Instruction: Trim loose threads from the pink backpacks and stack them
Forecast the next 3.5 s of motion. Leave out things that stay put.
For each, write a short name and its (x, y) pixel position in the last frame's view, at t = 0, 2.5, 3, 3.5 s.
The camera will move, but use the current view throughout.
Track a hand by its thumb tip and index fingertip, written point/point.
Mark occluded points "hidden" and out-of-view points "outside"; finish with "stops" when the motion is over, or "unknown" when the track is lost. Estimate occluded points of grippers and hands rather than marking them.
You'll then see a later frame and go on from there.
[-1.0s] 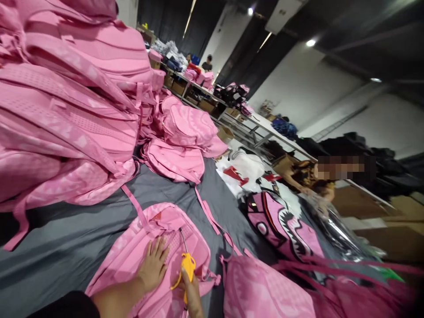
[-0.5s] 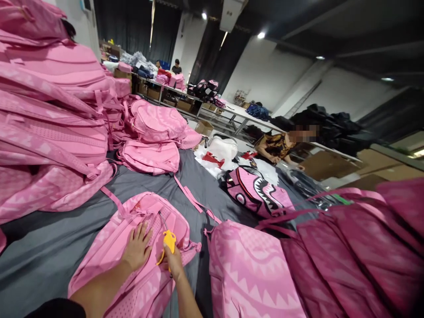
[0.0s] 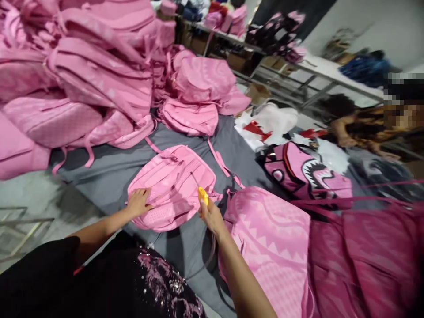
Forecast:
yellow thread-trimming tool: (203, 196) hidden hidden (171, 231)

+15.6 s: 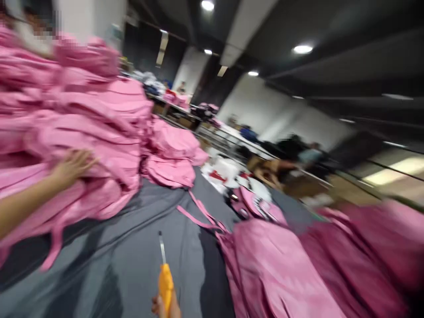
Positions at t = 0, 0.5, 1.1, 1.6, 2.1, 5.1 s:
pink backpack: (93, 150) (133, 202) (183, 266) (182, 284) (178, 288) (176, 272)

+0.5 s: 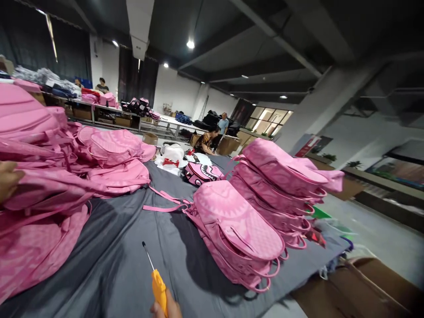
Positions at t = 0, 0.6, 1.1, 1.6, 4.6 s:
yellow thread-trimming tool: hidden (220, 295) (266, 293) hidden outside
pink backpack: (78, 237) (163, 260) (169, 275) (165, 282) (160, 270)

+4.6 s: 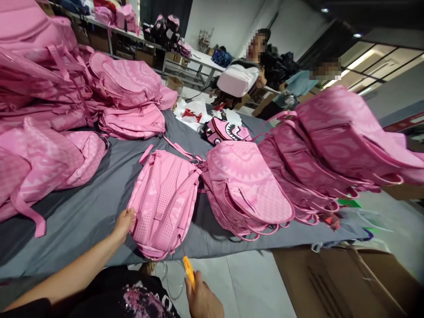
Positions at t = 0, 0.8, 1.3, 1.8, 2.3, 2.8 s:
yellow thread-trimming tool: (189, 270) (175, 251) (181, 247) (182, 248) (182, 246) (185, 253)
pink backpack: (164, 203) (160, 200) (163, 204) (166, 197) (164, 191) (165, 189)
left hand: (134, 209)/(135, 210) (143, 208)/(145, 211) (147, 206)/(151, 209) (146, 204)/(146, 213) (138, 200)/(144, 206) (134, 198)/(145, 204)
right hand: (191, 281)/(192, 283) (176, 257)/(181, 250) (181, 255)/(183, 247) (181, 257)/(184, 255) (178, 255)/(183, 257) (181, 259)/(182, 259)

